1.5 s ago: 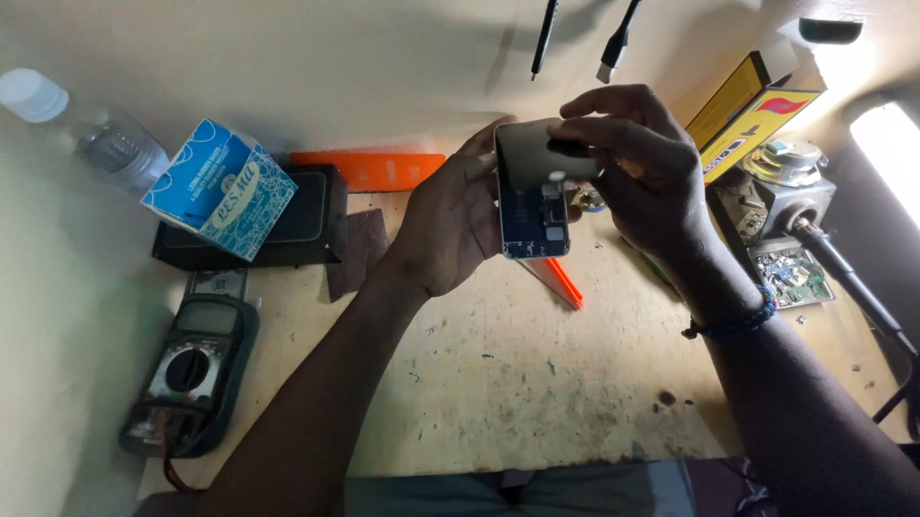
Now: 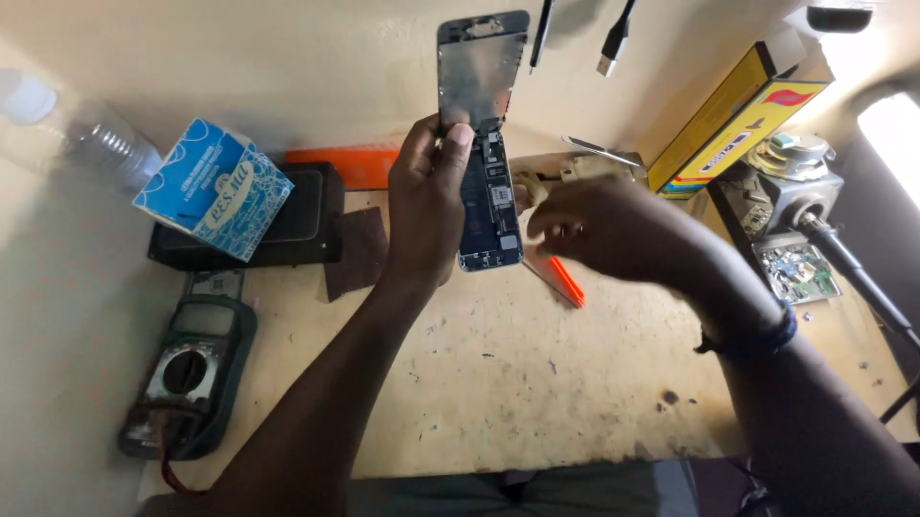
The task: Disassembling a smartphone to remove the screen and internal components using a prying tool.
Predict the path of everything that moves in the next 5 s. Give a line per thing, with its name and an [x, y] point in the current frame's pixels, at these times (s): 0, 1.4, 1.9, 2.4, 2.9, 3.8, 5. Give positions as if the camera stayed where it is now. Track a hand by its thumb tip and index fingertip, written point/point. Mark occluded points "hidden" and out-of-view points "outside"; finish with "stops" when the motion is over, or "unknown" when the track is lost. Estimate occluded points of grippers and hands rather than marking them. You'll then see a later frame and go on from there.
phone screen assembly: [479, 72] [501, 95] [500, 93] [497, 92] [490, 84] stops
thin metal prying tool: [545, 280] [545, 280] [535, 272] hidden hidden [509, 185] [493, 168]
orange plastic pry stick: [565, 280] [565, 280] [559, 280] hidden hidden [548, 266] [548, 266]
left hand: [466, 135]/[470, 118] [461, 136]/[468, 121] [464, 136]/[473, 123] [460, 135]/[469, 124] [458, 132]/[467, 121] [450, 133]/[460, 131] [440, 138]/[447, 122]
right hand: [542, 236]/[528, 230] [534, 272]/[502, 244] [543, 264]/[534, 253] [540, 279]/[542, 261] [534, 266]/[536, 251] [518, 185]/[505, 162] [526, 198]/[505, 172]

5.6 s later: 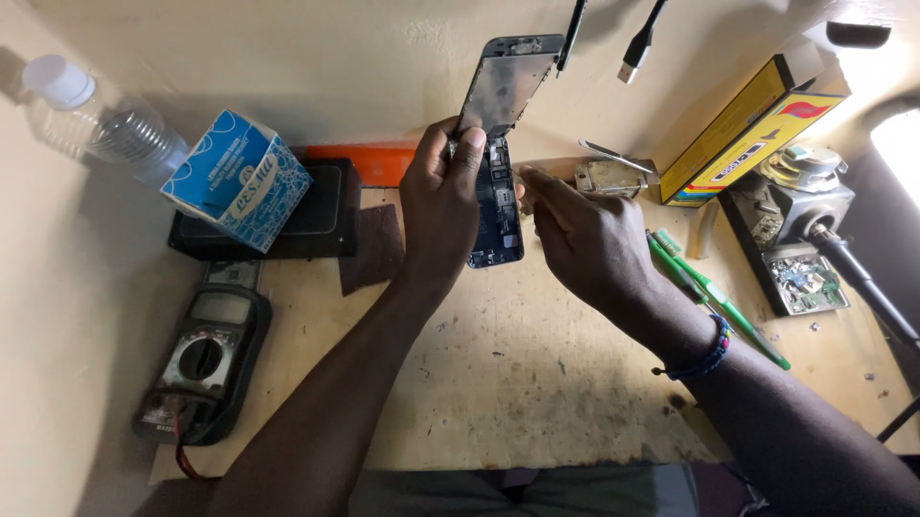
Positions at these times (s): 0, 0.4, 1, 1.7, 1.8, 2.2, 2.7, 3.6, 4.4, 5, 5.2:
smartphone body: [493, 201] [494, 201] [491, 201] [494, 202] [493, 203] [493, 202] [501, 210] [539, 245] [543, 315] [539, 325] [539, 325]
phone screen assembly: [510, 85] [509, 85] [495, 78] [500, 79] [502, 81] [484, 65] [512, 74] [590, 114] [579, 138] [557, 174] [515, 204]
black phone battery: [487, 215] [486, 215] [484, 216] [485, 217] [485, 217] [484, 215] [492, 220] [527, 250] [531, 318] stops
thin metal prying tool: [516, 168] [515, 171] [512, 168] [516, 172] [515, 173] [517, 171] [600, 111] hidden hidden hidden hidden
left hand: [478, 139]/[482, 121] [475, 139]/[479, 119] [468, 139]/[475, 121] [474, 143]/[478, 125] [473, 141]/[479, 123] [469, 137]/[478, 119] [487, 135]/[500, 127] [555, 199]/[564, 175] [569, 273]/[575, 259] [468, 158]/[475, 154] [468, 168]/[472, 167]
right hand: [540, 198]/[523, 179] [534, 198]/[517, 176] [530, 200]/[514, 171] [537, 191]/[518, 172] [534, 188]/[516, 174] [532, 183]/[514, 170] [598, 148]/[570, 133] [606, 135]/[606, 126] [603, 149]/[601, 144] [588, 165]/[577, 151] [532, 189]/[521, 182]

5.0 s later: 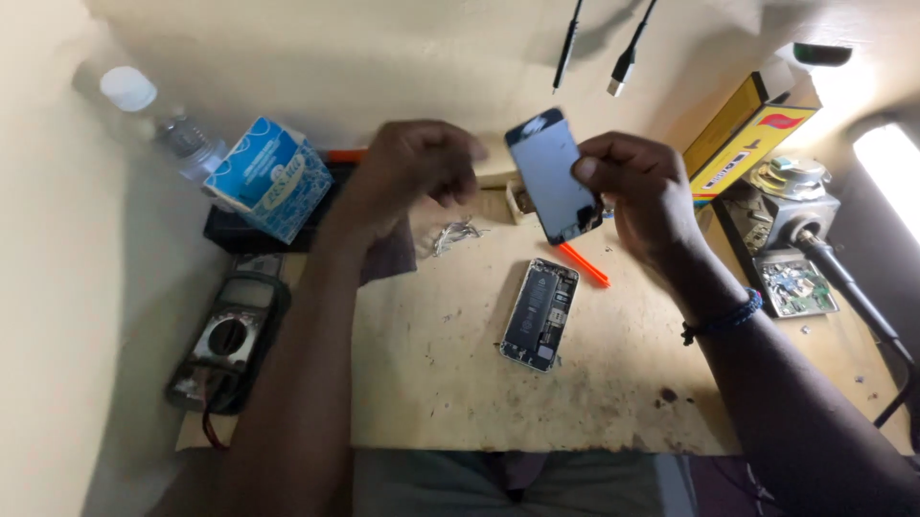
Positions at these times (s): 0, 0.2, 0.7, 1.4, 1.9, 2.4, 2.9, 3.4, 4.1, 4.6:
phone screen assembly: [552, 175] [496, 205] [392, 134] [420, 201] [436, 212] [445, 208] [459, 208] [450, 195] stops
left hand: [471, 159]/[478, 156] [471, 167]/[476, 169] [396, 121]/[397, 126] [421, 193]/[410, 181] [417, 245]/[410, 227] [408, 215]/[412, 219] [454, 225]/[459, 219] [475, 174]/[475, 172] [502, 217]/[506, 218] [505, 226]/[510, 230]
right hand: [581, 168]/[571, 156] [529, 189]/[520, 183] [481, 239]/[464, 217] [501, 223]/[492, 218] [474, 230]/[474, 216] [481, 217]/[473, 210] [554, 182]/[525, 168] [600, 160]/[575, 156] [609, 156]/[602, 152] [623, 187]/[612, 190]

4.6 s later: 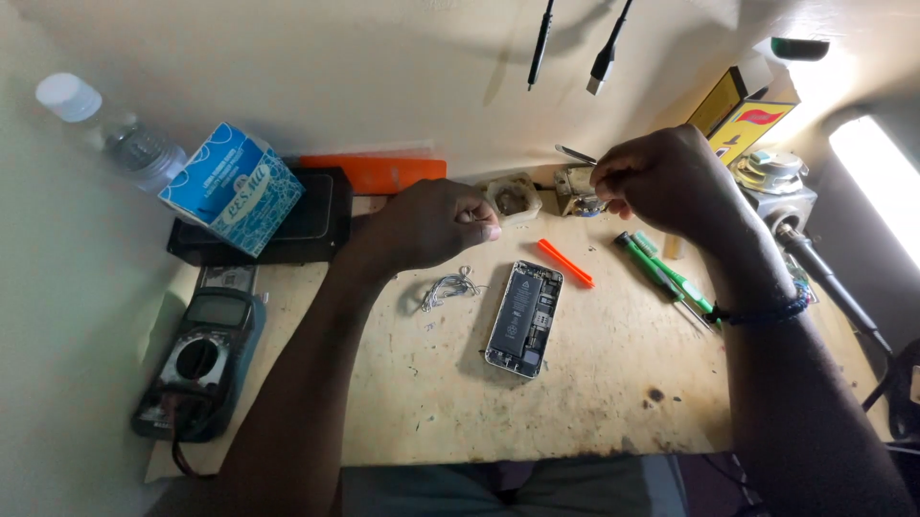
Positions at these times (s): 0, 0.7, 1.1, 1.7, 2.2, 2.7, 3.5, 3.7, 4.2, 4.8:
smartphone body: [523, 319] [523, 319] [523, 321] [518, 322] [516, 314] [504, 217] [496, 187] [494, 185] [505, 191] [516, 199]
black phone battery: [515, 317] [515, 317] [513, 320] [509, 322] [506, 316] [494, 211] [487, 176] [484, 177] [497, 200] [509, 188]
left hand: [486, 230]/[491, 234] [517, 266]/[505, 268] [511, 259]/[510, 271] [529, 272]/[519, 262] [517, 258]/[499, 258] [518, 219]/[518, 200] [504, 174]/[505, 159] [495, 169]/[503, 154] [498, 179]/[515, 162] [511, 194]/[519, 184]
right hand: [604, 186]/[593, 190] [606, 180]/[594, 178] [594, 184]/[605, 174] [540, 269]/[539, 274] [520, 260]/[529, 258] [543, 172]/[549, 157] [529, 175]/[533, 166] [528, 175]/[529, 162] [519, 178]/[530, 161] [521, 179]/[536, 165]

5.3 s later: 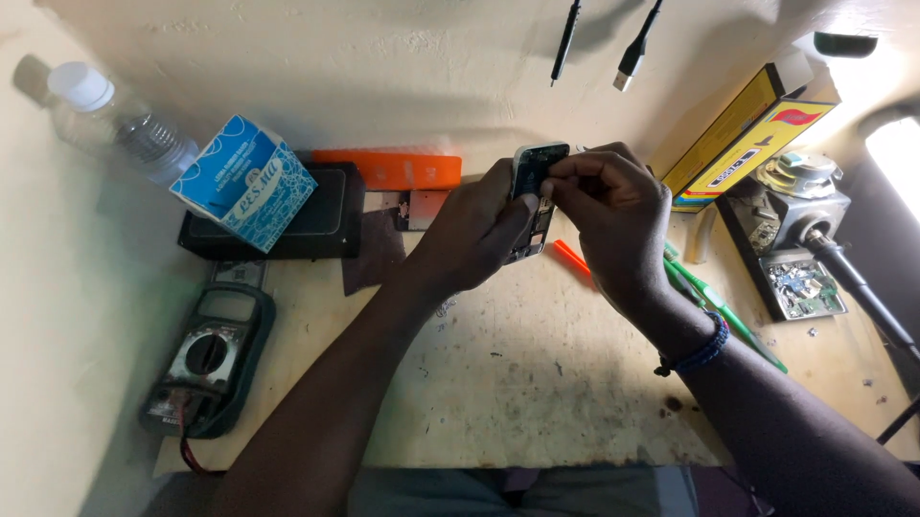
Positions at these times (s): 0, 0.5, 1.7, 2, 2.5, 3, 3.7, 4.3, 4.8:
smartphone body: [535, 201] [536, 202] [537, 198] [537, 200] [537, 200] [536, 199] [516, 181] [524, 159] [525, 154]
black phone battery: [529, 187] [530, 188] [535, 184] [532, 184] [533, 184] [532, 183] [507, 187] [529, 175] [546, 166]
left hand: [532, 200]/[534, 197] [529, 200]/[536, 191] [533, 209]/[540, 195] [526, 201]/[536, 186] [530, 202]/[537, 189] [528, 199]/[536, 186] [494, 143]/[526, 149] [531, 152]/[545, 112] [539, 160]/[533, 105]
right hand: [537, 180]/[554, 171] [533, 183]/[552, 174] [533, 189]/[556, 180] [535, 185]/[557, 177] [534, 187]/[556, 176] [536, 183]/[559, 177] [540, 184]/[552, 165] [515, 207]/[528, 185] [519, 195]/[525, 176]

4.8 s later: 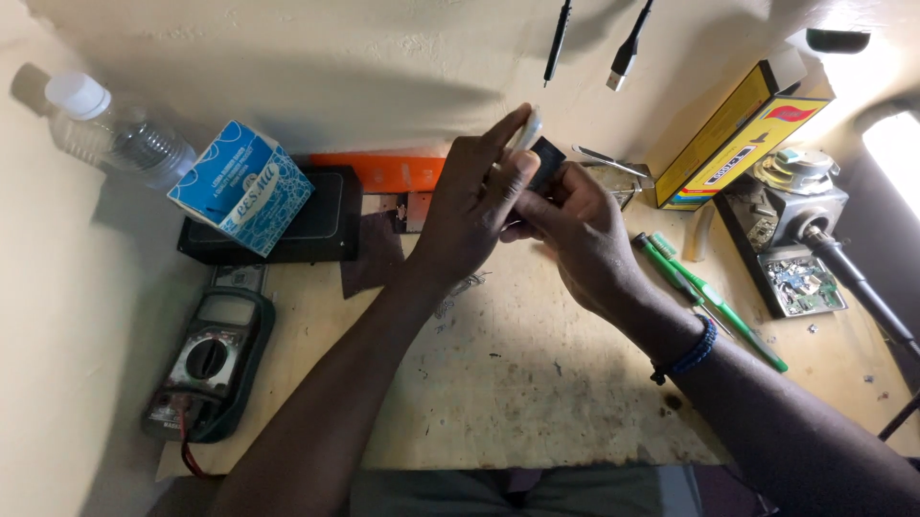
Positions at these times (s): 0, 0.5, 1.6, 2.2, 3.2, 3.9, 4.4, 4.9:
smartphone body: [519, 155] [472, 154] [467, 156] [471, 162] [478, 165] [475, 175] [473, 184] [471, 186]
black phone battery: [540, 167] [546, 168] [558, 156] [557, 157] stops
left hand: [532, 161]/[526, 106] [427, 113]/[501, 122] [426, 104]/[489, 135] [455, 115]/[498, 143] [455, 115]/[498, 139] [468, 123]/[501, 133] [491, 142]/[494, 129] [483, 147]/[490, 130]
right hand: [514, 195]/[520, 177] [545, 180]/[543, 165] [558, 172]/[552, 155] [557, 170]/[553, 151] [555, 169]/[550, 149] stops

